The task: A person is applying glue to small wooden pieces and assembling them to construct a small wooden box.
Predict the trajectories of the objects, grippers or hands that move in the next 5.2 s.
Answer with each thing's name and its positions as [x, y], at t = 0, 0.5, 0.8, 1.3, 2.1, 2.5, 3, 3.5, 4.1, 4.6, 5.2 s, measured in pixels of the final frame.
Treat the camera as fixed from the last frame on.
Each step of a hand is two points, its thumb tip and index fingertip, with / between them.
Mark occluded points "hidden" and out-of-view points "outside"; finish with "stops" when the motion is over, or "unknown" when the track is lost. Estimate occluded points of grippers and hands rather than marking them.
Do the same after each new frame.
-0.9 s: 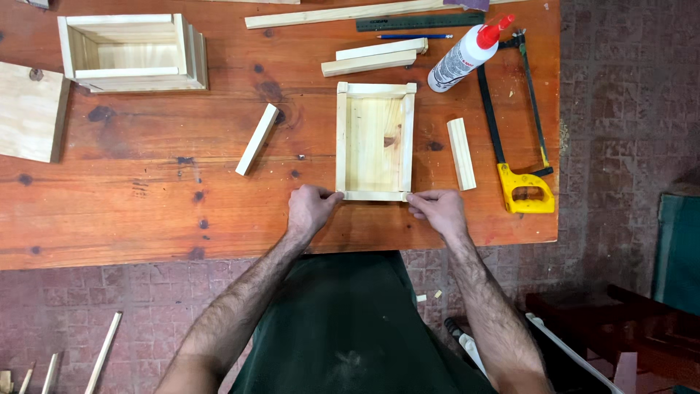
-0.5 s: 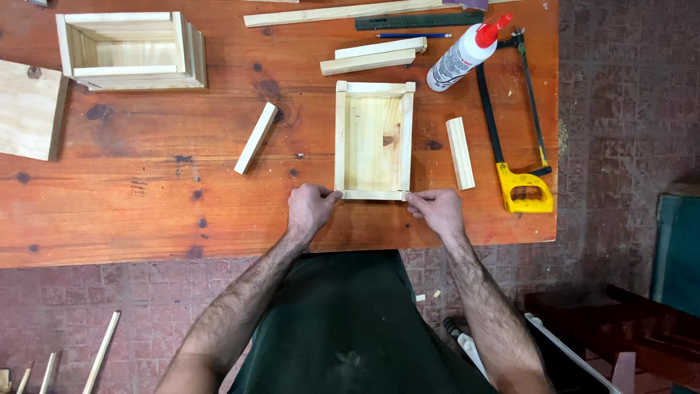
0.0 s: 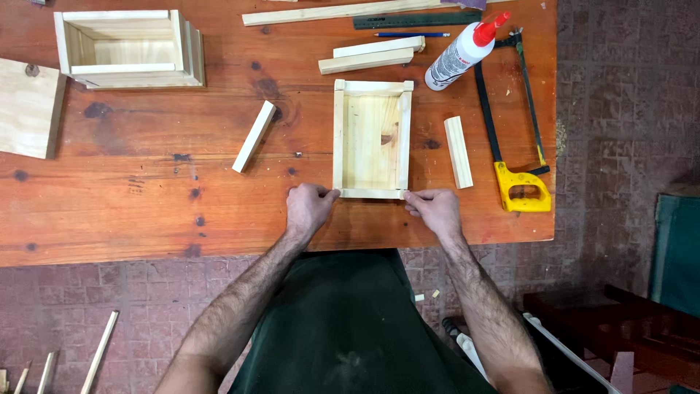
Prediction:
left hand: [338, 194]/[333, 194] [338, 193]/[332, 195] [323, 176]/[320, 182] [334, 91]/[330, 93] [336, 90]/[335, 100] [335, 89]/[335, 102] [331, 93]/[329, 110] [325, 132]/[325, 134] [316, 138]/[317, 141] [325, 138]/[326, 144] [324, 140]/[324, 146]
right hand: [404, 194]/[407, 194] [405, 190]/[409, 194] [424, 175]/[424, 181] [416, 93]/[417, 94] [405, 85]/[411, 85] [405, 86]/[410, 85] [418, 86]/[415, 97] [424, 122]/[413, 99] [425, 130]/[403, 113] [427, 156]/[402, 134] [427, 183]/[399, 168]

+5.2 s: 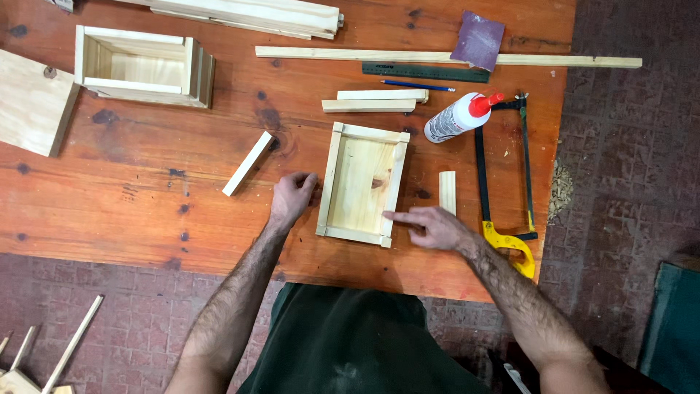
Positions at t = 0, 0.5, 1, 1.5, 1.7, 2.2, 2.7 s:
left hand: [315, 175]/[317, 179] [311, 176]/[313, 181] [312, 175]/[311, 171] [315, 177]/[311, 169] [308, 177]/[306, 170] [296, 186]/[296, 176] [296, 189]/[296, 179]
right hand: [412, 232]/[385, 213] [409, 249]/[387, 232] [433, 248]/[411, 221] [435, 231]/[445, 211] [435, 220]/[451, 197] [438, 206]/[460, 178] [437, 200]/[454, 176]

